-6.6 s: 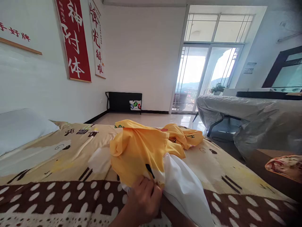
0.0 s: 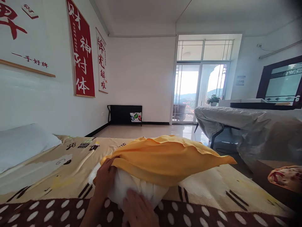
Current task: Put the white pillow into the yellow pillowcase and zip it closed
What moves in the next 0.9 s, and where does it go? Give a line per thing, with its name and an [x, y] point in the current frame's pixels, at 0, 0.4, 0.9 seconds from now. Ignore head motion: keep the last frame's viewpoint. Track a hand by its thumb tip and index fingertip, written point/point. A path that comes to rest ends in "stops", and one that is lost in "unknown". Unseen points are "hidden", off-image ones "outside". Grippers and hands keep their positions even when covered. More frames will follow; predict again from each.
yellow pillowcase: [165, 159] [159, 150] [138, 158]
white pillow: [141, 188] [130, 180] [143, 202]
left hand: [114, 164]/[119, 159] [113, 162]/[117, 154] [119, 189]/[124, 169]
right hand: [124, 211]/[122, 200] [138, 189]/[136, 172] [156, 181]/[145, 171]

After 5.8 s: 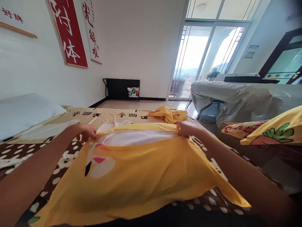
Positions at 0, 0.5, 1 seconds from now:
yellow pillowcase: [139, 173] [144, 175] [143, 138]
white pillow: [137, 138] [136, 140] [139, 110]
right hand: [181, 134]/[179, 133] [169, 149]/[172, 148] [193, 112]/[191, 102]

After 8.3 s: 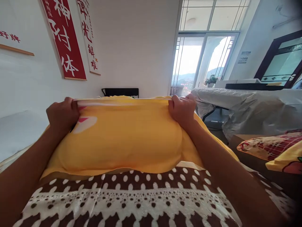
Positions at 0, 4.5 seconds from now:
yellow pillowcase: [130, 136] [134, 199]
right hand: [168, 105]/[168, 109] [148, 175]/[135, 167]

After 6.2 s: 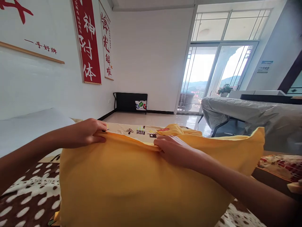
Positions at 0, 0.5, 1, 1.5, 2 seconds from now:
yellow pillowcase: [149, 183] [144, 176] [140, 162] [144, 150] [146, 145]
white pillow: hidden hidden [138, 205] [142, 189] [137, 191]
right hand: [162, 148]/[162, 151] [203, 144]/[198, 143] [205, 135]/[205, 139] [214, 111]/[213, 113] [240, 104]/[241, 107]

